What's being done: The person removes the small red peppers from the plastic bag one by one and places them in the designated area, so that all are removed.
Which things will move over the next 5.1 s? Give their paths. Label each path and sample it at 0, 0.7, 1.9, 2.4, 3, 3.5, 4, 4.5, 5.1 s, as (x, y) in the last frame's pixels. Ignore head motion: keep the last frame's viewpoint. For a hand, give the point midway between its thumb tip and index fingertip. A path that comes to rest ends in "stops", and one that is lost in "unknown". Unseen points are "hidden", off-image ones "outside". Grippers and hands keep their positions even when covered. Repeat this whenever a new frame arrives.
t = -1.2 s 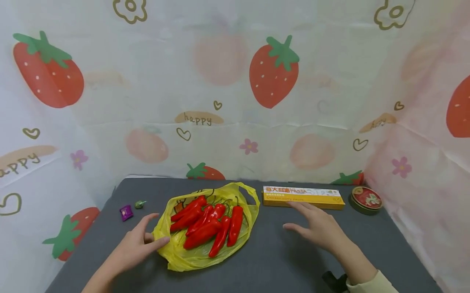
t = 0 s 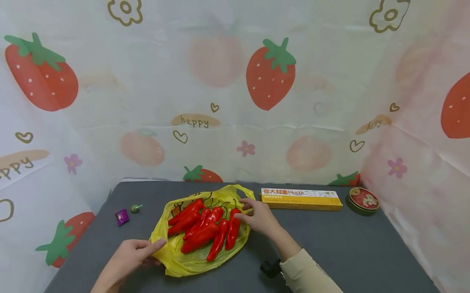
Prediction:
red chili pepper: (233, 229) (232, 230) (264, 223) (290, 221) (316, 225) (333, 237) (348, 241) (355, 247) (359, 247)
left hand: (166, 238) (173, 226) (168, 229) stops
right hand: (234, 204) (226, 208) (252, 201) (277, 200) (301, 204) (319, 214) (330, 219) (335, 224) (337, 224)

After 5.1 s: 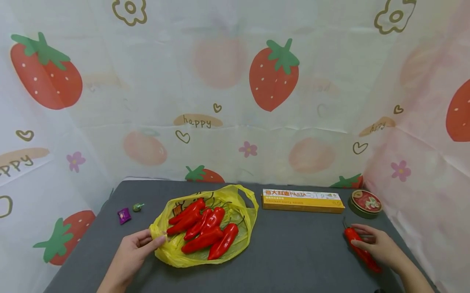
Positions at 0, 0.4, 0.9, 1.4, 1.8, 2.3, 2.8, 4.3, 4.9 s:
right hand: (339, 227) (342, 220) (332, 212) (315, 210) (301, 211) (283, 214) (269, 218) (233, 220) (228, 221)

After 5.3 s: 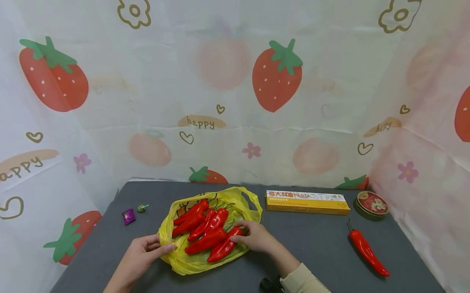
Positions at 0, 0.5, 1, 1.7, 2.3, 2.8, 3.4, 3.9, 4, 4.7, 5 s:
red chili pepper: (225, 245) (230, 240) (242, 238) (257, 236) (276, 235) (289, 236) (307, 238) (321, 240) (324, 241) (342, 251) (347, 253)
right hand: (229, 226) (234, 221) (240, 213) (248, 211) (265, 212) (278, 213) (292, 215) (307, 217) (310, 219) (324, 228) (328, 231)

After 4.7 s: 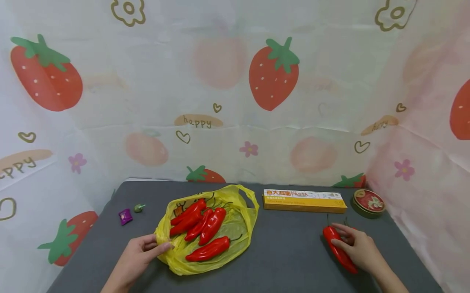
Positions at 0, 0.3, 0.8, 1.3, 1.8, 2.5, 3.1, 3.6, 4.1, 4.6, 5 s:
red chili pepper: (339, 249) (345, 251) (346, 252) (349, 254) (353, 254) stops
right hand: (321, 227) (325, 230) (328, 233) (332, 232) (334, 231) (314, 220) (292, 217) (278, 216) (265, 220) (251, 223) (238, 227)

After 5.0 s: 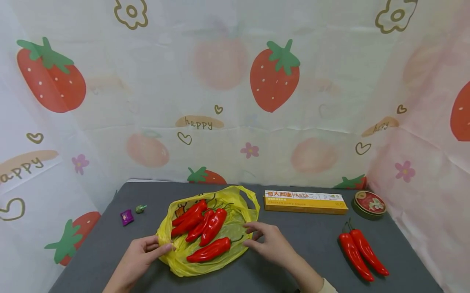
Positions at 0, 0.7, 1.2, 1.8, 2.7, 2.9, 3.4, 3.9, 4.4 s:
red chili pepper: (210, 251) (210, 251) (209, 249) (210, 253) (230, 238) (237, 236) (258, 239) (282, 245) (301, 245)
right hand: (238, 228) (225, 236) (219, 231) (220, 233) (237, 214) (242, 211) (251, 214) (272, 221) (288, 223)

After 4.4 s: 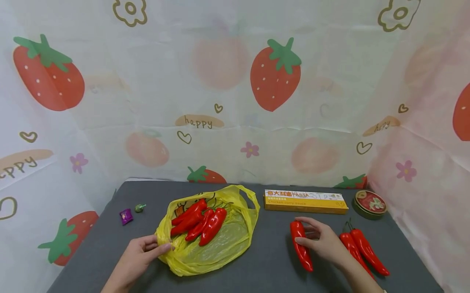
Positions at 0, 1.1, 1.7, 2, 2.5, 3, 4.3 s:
red chili pepper: (301, 245) (334, 254) (340, 258) stops
right hand: (288, 223) (317, 231) (321, 234) (323, 235) (313, 225) (288, 217) (244, 209)

